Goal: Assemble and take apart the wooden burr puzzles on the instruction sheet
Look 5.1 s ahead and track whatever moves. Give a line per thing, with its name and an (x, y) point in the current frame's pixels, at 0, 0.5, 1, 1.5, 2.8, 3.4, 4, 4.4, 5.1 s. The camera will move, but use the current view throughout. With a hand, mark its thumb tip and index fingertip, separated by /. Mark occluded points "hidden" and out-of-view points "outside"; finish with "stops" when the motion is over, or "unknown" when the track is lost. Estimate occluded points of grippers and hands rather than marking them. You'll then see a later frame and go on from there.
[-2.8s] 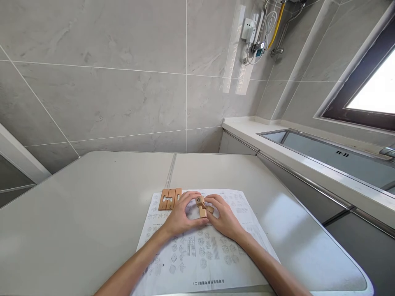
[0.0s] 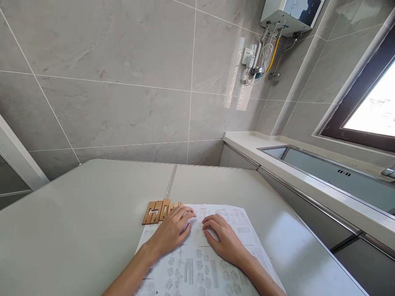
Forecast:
left hand: (189, 224)/(196, 220) (185, 241)/(188, 247) (185, 240)/(188, 247) (185, 240)/(187, 246) (176, 223)/(179, 232) (164, 231)/(166, 196) (166, 224)/(166, 195) (167, 223)/(165, 197) (167, 224)/(164, 198)
right hand: (209, 231)/(204, 233) (216, 229)/(210, 237) (215, 233)/(211, 242) stops

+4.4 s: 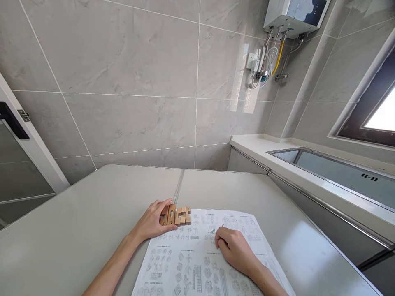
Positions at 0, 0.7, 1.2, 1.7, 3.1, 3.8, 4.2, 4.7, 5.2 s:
flat wooden piece with closed slot: (172, 215) (170, 216) (168, 240) (180, 249) (214, 254) (220, 261) (224, 260) (227, 259) (228, 260)
flat notched wooden piece: (165, 215) (163, 217) (159, 243) (170, 252) (205, 252) (210, 250) (212, 254) (215, 257) (217, 249)
flat notched wooden piece: hidden hidden hidden hidden (196, 249) (199, 247) (208, 238) stops
left hand: (175, 226)/(174, 201) (175, 228)/(172, 202) (168, 253)/(167, 221) (180, 269)/(188, 236) (199, 276)/(207, 233) (207, 270)/(204, 250) (205, 262)/(208, 256) (213, 253)/(209, 260) (209, 236)/(205, 250)
right hand: (224, 241)/(219, 249) (224, 240)/(218, 248) (224, 239)/(219, 248) (225, 238)/(220, 247) (213, 280)/(214, 240) (217, 275)/(220, 247) (221, 271)/(227, 247) (224, 272)/(230, 249) (225, 278)/(233, 252)

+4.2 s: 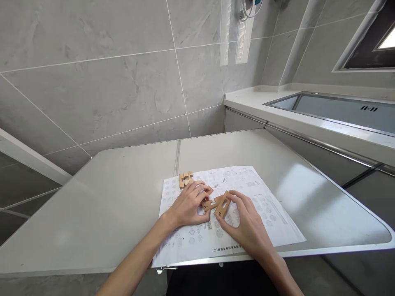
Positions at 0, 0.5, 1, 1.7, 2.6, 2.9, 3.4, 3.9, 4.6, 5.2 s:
flat wooden piece with closed slot: (223, 206) (225, 204) (226, 204) (222, 211) (218, 213) (220, 216) (221, 213) (221, 215) (221, 213) (210, 189)
flat notched wooden piece: (212, 204) (215, 205) (216, 199) (214, 206) (224, 214) (224, 215) (224, 213) (224, 214) (224, 213) (212, 189)
flat notched wooden piece: (207, 192) (207, 193) (207, 193) (207, 193) (207, 193) (207, 193) (207, 193) (207, 193) (207, 193) (206, 205)
left hand: (208, 210)/(209, 206) (213, 202)/(210, 208) (207, 191)/(206, 202) (208, 197)/(207, 207) (217, 204)/(213, 213) (216, 204)/(213, 213) (216, 205)/(212, 213) (216, 205)/(212, 213) (215, 203)/(213, 211) (203, 184)/(201, 194)
right hand: (222, 214)/(225, 196) (224, 214)/(227, 196) (225, 217)/(230, 197) (222, 224)/(225, 202) (221, 225)/(218, 203) (225, 227)/(220, 201) (226, 226)/(222, 196) (226, 227)/(223, 197) (225, 225)/(225, 195) (224, 217)/(230, 192)

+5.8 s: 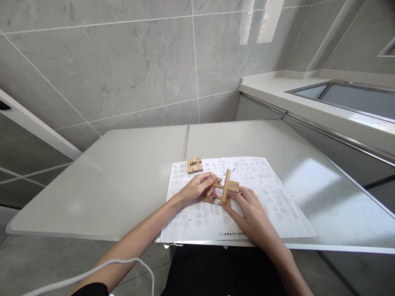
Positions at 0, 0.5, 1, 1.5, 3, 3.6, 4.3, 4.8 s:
flat wooden piece with closed slot: (226, 187) (220, 186) (225, 198) (220, 204) (221, 212) (222, 215) (234, 211) (232, 210)
flat notched wooden piece: (228, 187) (223, 188) (225, 202) (223, 193) (227, 200) (230, 202) stops
flat notched wooden piece: (211, 200) (227, 199) (252, 185) (239, 204) (234, 213) (232, 214) (228, 210) (227, 209)
left hand: (219, 177)/(214, 188) (215, 173)/(215, 183) (223, 185)/(220, 193) (226, 190)/(224, 198) (228, 198)/(228, 206) (230, 201)/(230, 207) (227, 193)/(240, 180) (236, 228)/(237, 188)
right hand: (226, 205)/(225, 197) (232, 201)/(232, 202) (266, 190)/(262, 189) (253, 195)/(241, 194) (240, 199)/(233, 199) (238, 202)/(234, 203) (239, 198)/(237, 201) (238, 199)/(237, 200)

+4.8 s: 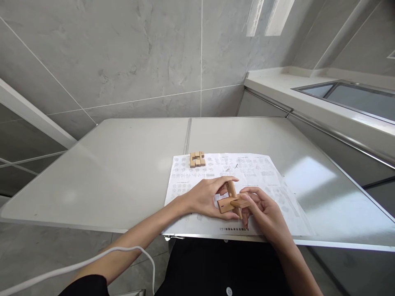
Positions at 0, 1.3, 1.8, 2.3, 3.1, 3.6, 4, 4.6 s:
flat wooden piece with closed slot: (235, 205) (266, 156) stops
flat notched wooden piece: (233, 196) (266, 156) stops
flat notched wooden piece: (230, 204) (265, 156) stops
pale notched wooden block: (193, 160) (193, 160) (193, 160) (194, 159) (196, 157) (196, 157) (207, 164) (221, 176)
pale notched wooden block: (202, 159) (202, 159) (202, 159) (202, 159) (201, 157) (201, 157) (216, 162) (229, 177)
left hand: (239, 223)/(241, 183) (230, 203)/(235, 181) (229, 199)/(234, 186) (207, 169)/(204, 154) (209, 168)/(202, 146) (209, 168)/(202, 150) (223, 175)/(216, 153) (240, 190)/(231, 162)
right hand: (242, 194)/(239, 195) (277, 154)/(279, 156) (283, 157)/(287, 158) (241, 175)/(240, 180) (224, 161)/(224, 166) (225, 163)/(224, 167) (223, 161)/(222, 168) (223, 171)/(231, 188)

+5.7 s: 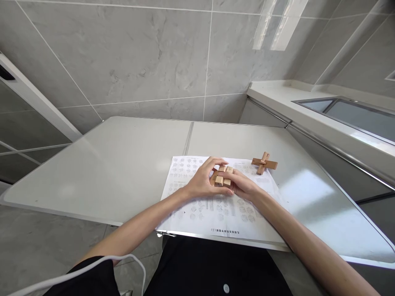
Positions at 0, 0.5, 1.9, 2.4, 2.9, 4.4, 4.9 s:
pale notched wooden block: (218, 177) (224, 176) (215, 164) (217, 164) (219, 169) (214, 162) (215, 162)
pale notched wooden block: (228, 176) (234, 172) (229, 168) (228, 171) (228, 173) (224, 177) (230, 165)
left hand: (235, 196)/(231, 166) (224, 170)/(229, 163) (226, 175)/(219, 157) (227, 176)/(220, 156) (227, 181)/(228, 162) (216, 170)/(224, 155) (221, 175)/(223, 156)
right hand: (216, 173)/(218, 178) (227, 167)/(229, 174) (221, 173)/(224, 174) (222, 177)/(223, 175) (219, 179)/(229, 184) (218, 176)/(227, 185) (226, 161)/(224, 171)

